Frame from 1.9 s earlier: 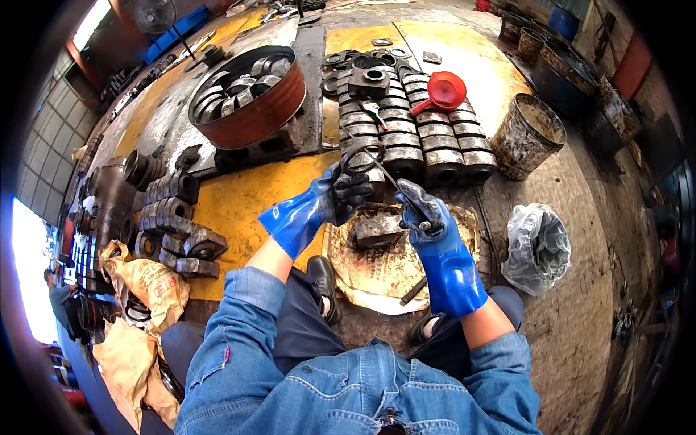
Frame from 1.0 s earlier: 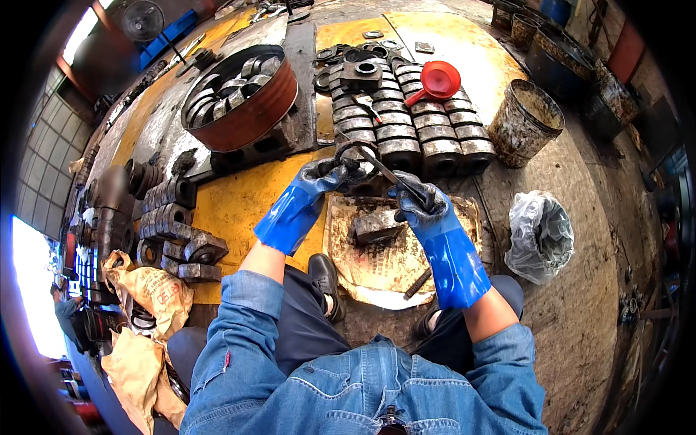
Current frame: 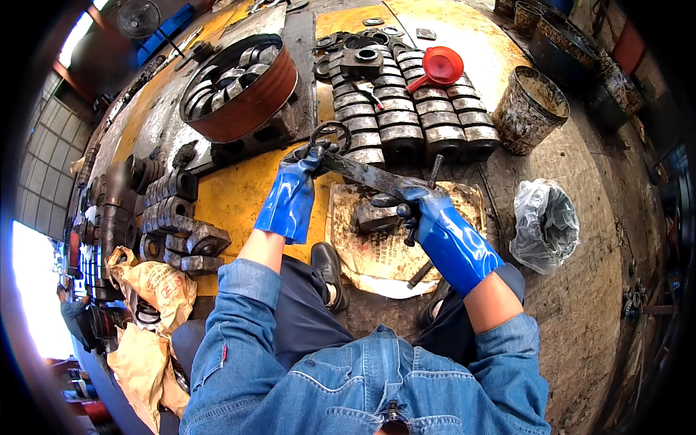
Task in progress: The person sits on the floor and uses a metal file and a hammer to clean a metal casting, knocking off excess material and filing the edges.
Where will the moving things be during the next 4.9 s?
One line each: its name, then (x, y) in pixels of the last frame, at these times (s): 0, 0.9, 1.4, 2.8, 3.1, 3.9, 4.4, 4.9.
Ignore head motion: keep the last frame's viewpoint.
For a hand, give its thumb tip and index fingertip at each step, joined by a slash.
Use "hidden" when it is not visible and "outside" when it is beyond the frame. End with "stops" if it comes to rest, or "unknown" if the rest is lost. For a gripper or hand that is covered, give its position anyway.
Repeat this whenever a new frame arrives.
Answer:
dark metal ring: (331, 139) (328, 154) (337, 171) (364, 189) (360, 191) (368, 194) (368, 186) (366, 173)
flat metal file, held with a thin rod: (375, 178) (365, 181) (378, 183) (557, 266) (540, 268) (547, 234) (548, 254) (550, 282)
left hand: (319, 151)/(325, 146) (326, 152)/(329, 152) (322, 165)/(327, 167) (356, 188)/(363, 184) (349, 191)/(356, 187) (356, 190)/(361, 187) (357, 185)/(363, 185) (349, 177)/(356, 173)
right hand: (395, 188)/(390, 183) (392, 220)/(380, 189) (416, 216)/(392, 192) (567, 273)/(560, 271) (548, 282)/(544, 278) (558, 227)/(557, 227) (556, 264)/(552, 265) (549, 300)/(544, 298)

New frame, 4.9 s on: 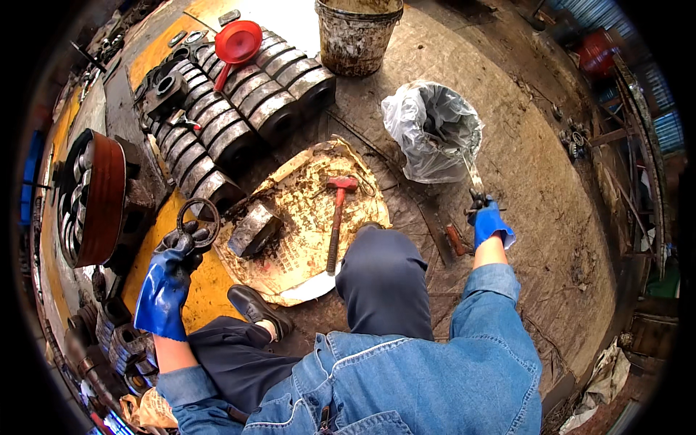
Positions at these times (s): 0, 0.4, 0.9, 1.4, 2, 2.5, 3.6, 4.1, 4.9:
dark metal ring: (198, 222) (189, 226) (189, 245) (203, 247) (207, 256) (199, 247) (147, 222) (140, 202) (149, 201)
flat metal file, held with a thin rod: (475, 179) (495, 155) (185, 257) (195, 261) (213, 247) (212, 226) (210, 220) (193, 229) (412, 90)
left hand: (185, 240)/(191, 228) (179, 235)/(178, 218) (179, 249)/(178, 232) (191, 251)/(192, 235) (197, 256)/(200, 248) (191, 247)/(189, 237) (149, 229)/(141, 215) (141, 220)/(136, 208) (152, 213)/(149, 202)
right hand: (485, 196)/(478, 198) (512, 153)/(489, 152) (243, 254)/(207, 251) (246, 259)/(214, 256) (265, 238)/(228, 238) (236, 220)/(243, 217) (232, 201)/(234, 205) (215, 215)/(200, 241) (429, 100)/(425, 110)

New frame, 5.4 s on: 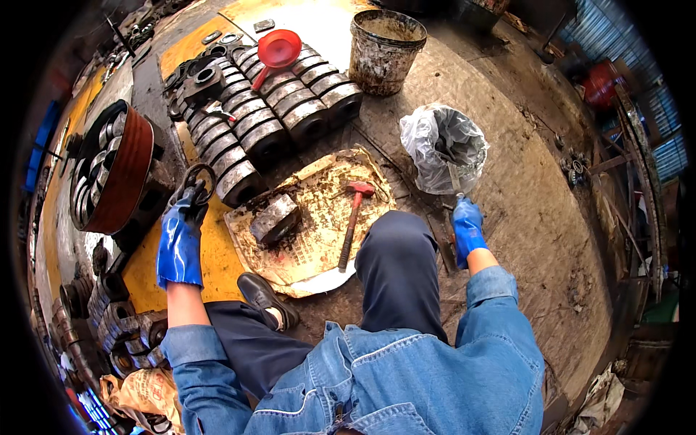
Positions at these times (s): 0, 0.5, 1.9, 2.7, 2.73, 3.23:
dark metal ring: (198, 183) (203, 179) (223, 231) (226, 221) (225, 222) (229, 216)
flat metal file, held with a thin rod: (456, 185) (384, 106) (262, 215) (245, 206) (244, 208) (258, 197)
left hand: (190, 188)/(191, 180) (189, 185)/(189, 177) (218, 213)/(223, 219) (213, 216)/(221, 214) stops
right hand: (457, 204)/(462, 199) (423, 120)/(412, 120) (280, 206)/(285, 212) (281, 212)/(266, 202) (281, 214)/(266, 203) (286, 206)/(280, 202)

